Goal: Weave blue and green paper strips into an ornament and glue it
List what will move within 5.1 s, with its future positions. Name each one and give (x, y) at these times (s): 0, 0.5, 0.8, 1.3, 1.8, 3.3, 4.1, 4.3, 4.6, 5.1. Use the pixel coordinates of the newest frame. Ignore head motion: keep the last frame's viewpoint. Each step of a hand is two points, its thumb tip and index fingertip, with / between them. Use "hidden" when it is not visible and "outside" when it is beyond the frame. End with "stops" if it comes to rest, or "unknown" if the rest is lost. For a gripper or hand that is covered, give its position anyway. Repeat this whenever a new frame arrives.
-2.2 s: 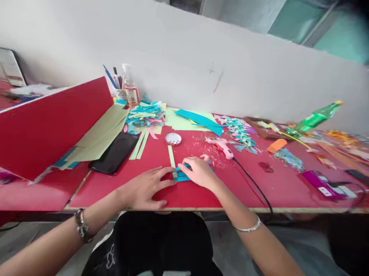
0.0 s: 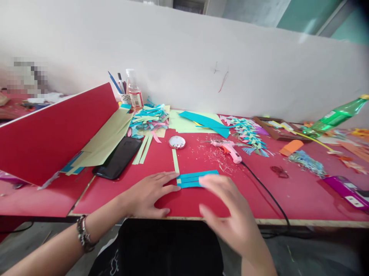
left hand: (167, 212)/(180, 191) (176, 197)/(181, 190) (188, 183)/(180, 187) (181, 176)/(177, 189) (179, 175)/(176, 191) (180, 179)/(180, 181) stops
right hand: (204, 206)/(198, 187) (213, 177)/(204, 175) (191, 169)/(183, 169) (208, 177)/(224, 168) (210, 176)/(215, 165) (216, 175)/(209, 169) (208, 181)/(200, 174) (209, 180)/(202, 174) (211, 181)/(208, 181) (217, 180)/(216, 173)

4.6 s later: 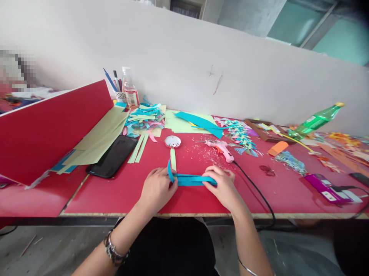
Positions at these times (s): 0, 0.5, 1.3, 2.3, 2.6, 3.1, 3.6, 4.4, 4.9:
blue paper strips being woven: (192, 180) (194, 180) (190, 176) (191, 170) (190, 168) (192, 169) (191, 174) (187, 176) (186, 171)
left hand: (175, 177)/(174, 178) (175, 178)/(175, 179) (175, 178)/(176, 175) (176, 182)/(175, 182) (177, 180)/(178, 176) (180, 176)/(176, 179) (178, 173)/(171, 181) (178, 170)/(170, 181) (181, 173)/(173, 180)
right hand: (205, 180)/(202, 179) (211, 178)/(210, 172) (189, 181)/(187, 174) (183, 179)/(178, 174) (182, 178)/(178, 175) (186, 176)/(183, 178) (187, 177)/(179, 175) (197, 170)/(192, 171) (188, 166)/(178, 165)

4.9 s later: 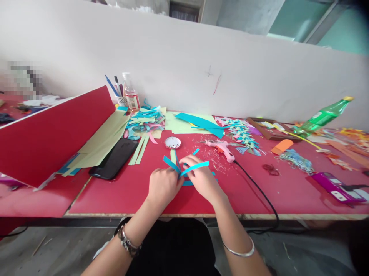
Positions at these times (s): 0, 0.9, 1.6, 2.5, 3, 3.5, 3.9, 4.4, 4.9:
blue paper strips being woven: (186, 172) (192, 174) (175, 169) (177, 164) (188, 176) (188, 174) (189, 175) (190, 171) (195, 175)
long light green paper strip: (142, 150) (142, 150) (142, 150) (144, 130) (197, 123) (196, 191) (191, 194) (188, 198) (187, 197)
left hand: (181, 174)/(173, 181) (178, 172)/(173, 180) (173, 174)/(171, 180) (177, 172)/(172, 178) (174, 168)/(168, 178) (174, 168)/(166, 179) (174, 169)/(167, 181) (179, 180)/(175, 181) (174, 183)/(177, 180)
right hand: (186, 167)/(177, 166) (205, 138)/(197, 130) unknown

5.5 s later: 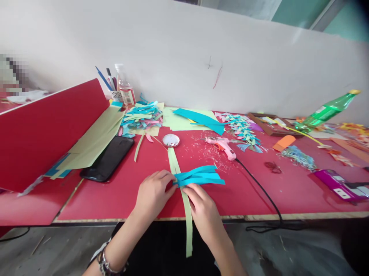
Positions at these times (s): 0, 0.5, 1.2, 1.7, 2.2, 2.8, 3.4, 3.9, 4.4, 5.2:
blue paper strips being woven: (196, 176) (196, 178) (195, 176) (189, 176) (187, 179) (185, 176) (189, 178) (185, 176) (186, 179) (190, 179)
long light green paper strip: (186, 199) (186, 202) (183, 200) (184, 200) (184, 200) (184, 200) (184, 200) (184, 200) (184, 200) (179, 165)
left hand: (174, 183)/(174, 181) (175, 183)/(174, 181) (174, 184)/(175, 179) (175, 184)/(174, 179) (174, 184)/(174, 180) (175, 179)/(170, 183) (175, 174)/(170, 182) (176, 175)/(170, 180) (173, 171)/(167, 185) (172, 173)/(166, 185)
right hand: (193, 198)/(178, 188) (192, 199)/(180, 194) (198, 192)/(183, 190) (205, 169)/(196, 163) (194, 176)/(189, 173) (178, 175)/(177, 178) (189, 184)/(181, 175) (186, 176)/(172, 163) (194, 191)/(184, 177) (183, 182)/(181, 179)

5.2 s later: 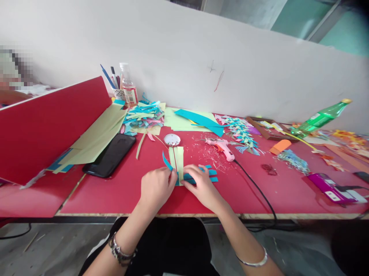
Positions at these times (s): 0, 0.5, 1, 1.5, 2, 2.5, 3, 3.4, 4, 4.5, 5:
left hand: (173, 171)/(167, 183) (174, 172)/(169, 182) (173, 181)/(177, 179) (173, 180)/(179, 176) (180, 182)/(179, 177) (182, 182)/(179, 176) (173, 177)/(177, 170) (176, 179)/(178, 173) (177, 179)/(179, 177) (182, 174)/(176, 179) (180, 171)/(174, 179)
right hand: (184, 180)/(181, 178) (184, 183)/(180, 175) (188, 176)/(187, 174) (198, 173)/(199, 175) (203, 174)/(204, 176) (207, 176)/(202, 165) (185, 185)/(180, 177) (184, 181)/(181, 176) (201, 171)/(195, 169) (187, 169)/(183, 173) (206, 174)/(198, 170)

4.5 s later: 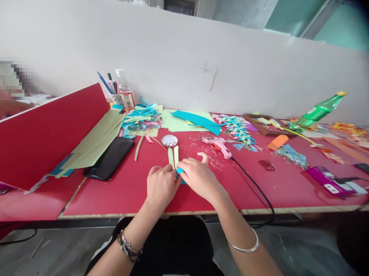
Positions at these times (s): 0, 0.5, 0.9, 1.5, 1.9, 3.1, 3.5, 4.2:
blue paper strips being woven: (182, 175) (192, 179) (192, 178) (187, 178) (187, 180) (188, 180) (192, 182) (191, 181)
right hand: (184, 168)/(180, 172) (203, 173)/(196, 169) (201, 176)/(196, 173) (183, 168)/(180, 167) (181, 169)/(177, 162) (183, 160)/(179, 158) (200, 187)/(196, 182) (200, 185)/(195, 181)

